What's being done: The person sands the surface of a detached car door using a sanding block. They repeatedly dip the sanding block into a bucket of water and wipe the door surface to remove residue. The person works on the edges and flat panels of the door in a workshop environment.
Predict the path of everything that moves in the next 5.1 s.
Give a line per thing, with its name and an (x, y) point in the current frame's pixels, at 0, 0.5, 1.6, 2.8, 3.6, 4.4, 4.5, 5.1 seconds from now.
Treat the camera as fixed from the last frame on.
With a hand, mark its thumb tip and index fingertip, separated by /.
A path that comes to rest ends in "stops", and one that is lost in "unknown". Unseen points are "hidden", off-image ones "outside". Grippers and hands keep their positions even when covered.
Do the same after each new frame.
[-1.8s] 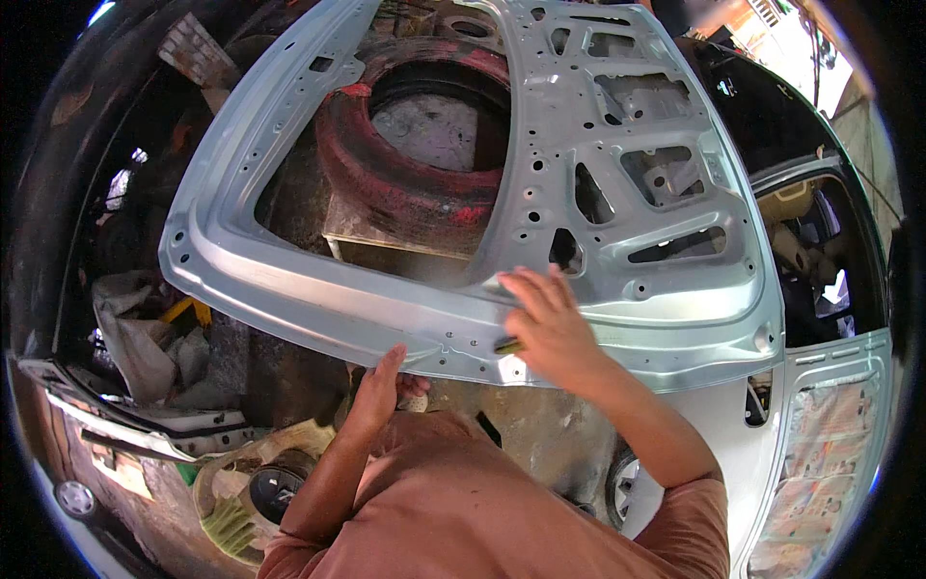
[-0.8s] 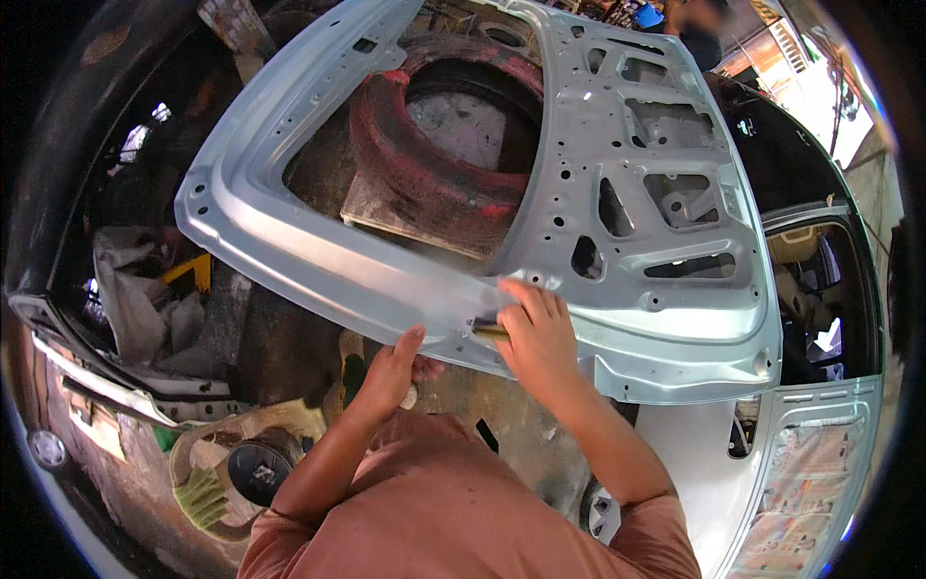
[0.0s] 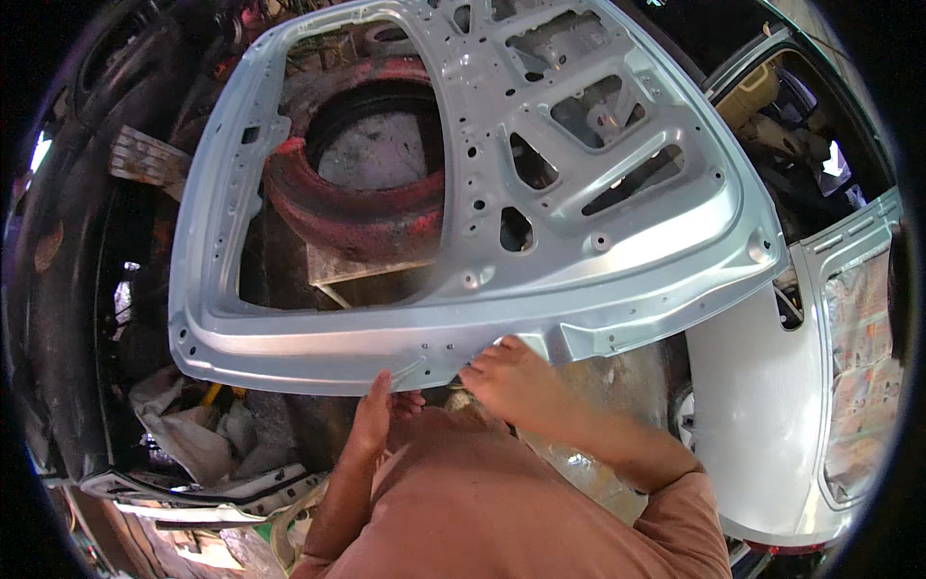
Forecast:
dark and yellow sanding block: (463, 379) (505, 368) (512, 349) (511, 353) (578, 350) (564, 346) (562, 335) (550, 392)
left hand: (381, 368)/(413, 385) (391, 370)/(422, 389) (393, 361)/(424, 379) (488, 355)/(523, 365) (489, 356)/(527, 373) (486, 359)/(523, 377) (485, 359)/(523, 373) (519, 426)/(531, 372)
right hand: (480, 390)/(475, 380) (528, 373)/(505, 354) (532, 349)/(523, 346) (508, 377)/(525, 341) (580, 378)/(584, 358) (554, 355)/(573, 355) (554, 346)/(574, 348) (536, 409)/(563, 383)

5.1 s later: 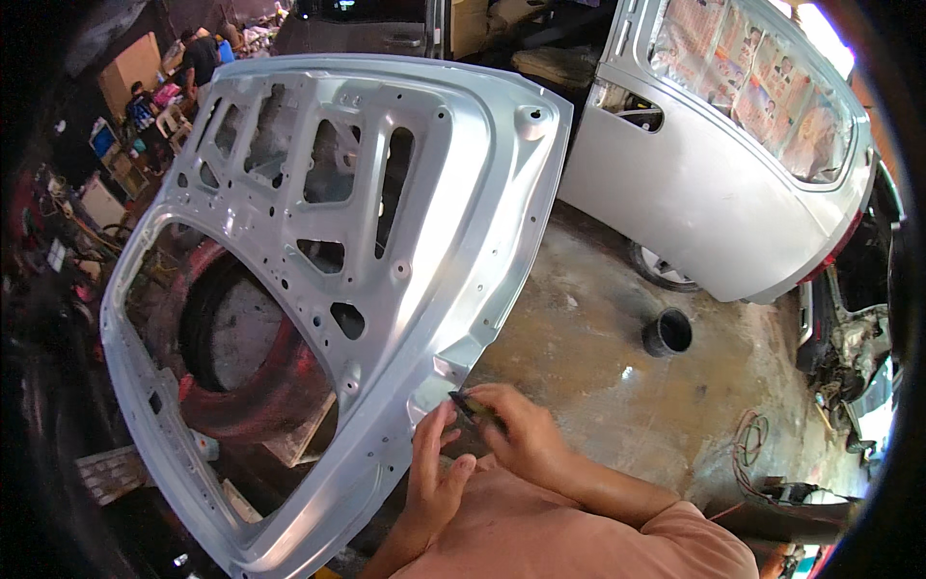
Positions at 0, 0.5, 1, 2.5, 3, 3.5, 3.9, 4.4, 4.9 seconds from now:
dark and yellow sanding block: (472, 410) (426, 333) (481, 212) (416, 347) (507, 308) (524, 242) (521, 245) (494, 335) (464, 427)
left hand: (471, 455)/(445, 408) (435, 338)/(421, 331) (490, 223)/(462, 206) (435, 352)/(384, 303) (491, 325)/(494, 308) (520, 277)/(509, 258) (527, 276)/(518, 259) (492, 384)/(480, 365) (441, 470)/(400, 456)
right hand: (476, 429)/(473, 394) (546, 391)/(533, 365) (565, 367)/(556, 348) (572, 355)/(562, 336) (567, 361)/(557, 344) (561, 363)/(549, 344) (554, 380)/(539, 362) (543, 389)/(522, 368) (477, 433)/(473, 417)

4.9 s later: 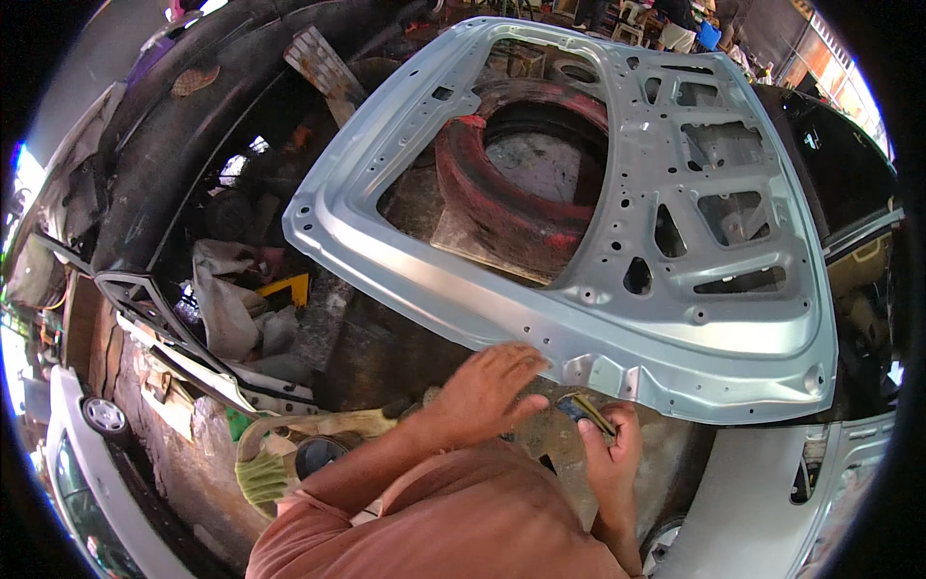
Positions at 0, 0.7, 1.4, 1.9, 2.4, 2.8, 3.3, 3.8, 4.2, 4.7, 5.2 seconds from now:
dark and yellow sanding block: (584, 414) (592, 352) (587, 346) (571, 351) (542, 338) (511, 322) (485, 338) (418, 305) (426, 308) (436, 312) (372, 278)
left hand: (541, 405)/(545, 363) (408, 321)/(408, 285) (522, 398)/(521, 347) (401, 345)/(401, 301) (445, 375)/(441, 332) (442, 367)/(445, 332) (327, 257)/(348, 270) (328, 248)/(350, 263) (336, 247)/(355, 261) (307, 237)/(335, 253) (310, 241)/(329, 255)
right hand: (581, 427)/(598, 420) (586, 362)/(606, 361) (580, 355)/(600, 351) (567, 359)/(589, 352) (539, 340)/(552, 325) (490, 327)/(499, 318) (475, 342)/(482, 331) (418, 311)/(425, 302) (364, 271)/(366, 263) (428, 315)/(435, 306) (370, 279)/(375, 271)

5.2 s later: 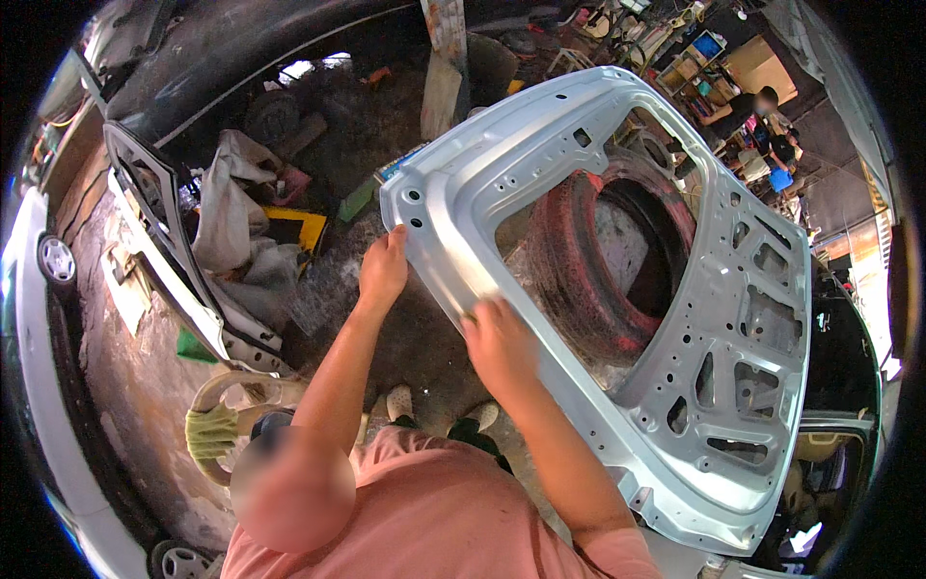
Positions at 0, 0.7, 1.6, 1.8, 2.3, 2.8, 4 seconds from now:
dark and yellow sanding block: (469, 318) (472, 327) (530, 394) (574, 402) (590, 411) stops
left hand: (398, 226)/(405, 247) (389, 226)/(396, 246) (442, 315)/(431, 273) (464, 352)/(443, 299) (529, 466)/(533, 427) (412, 307)/(439, 299) (510, 438)/(532, 426)
right hand: (465, 318)/(477, 313) (462, 328)/(471, 319) (519, 397)/(529, 392) (565, 398)/(563, 398) (592, 406)/(589, 404) stops

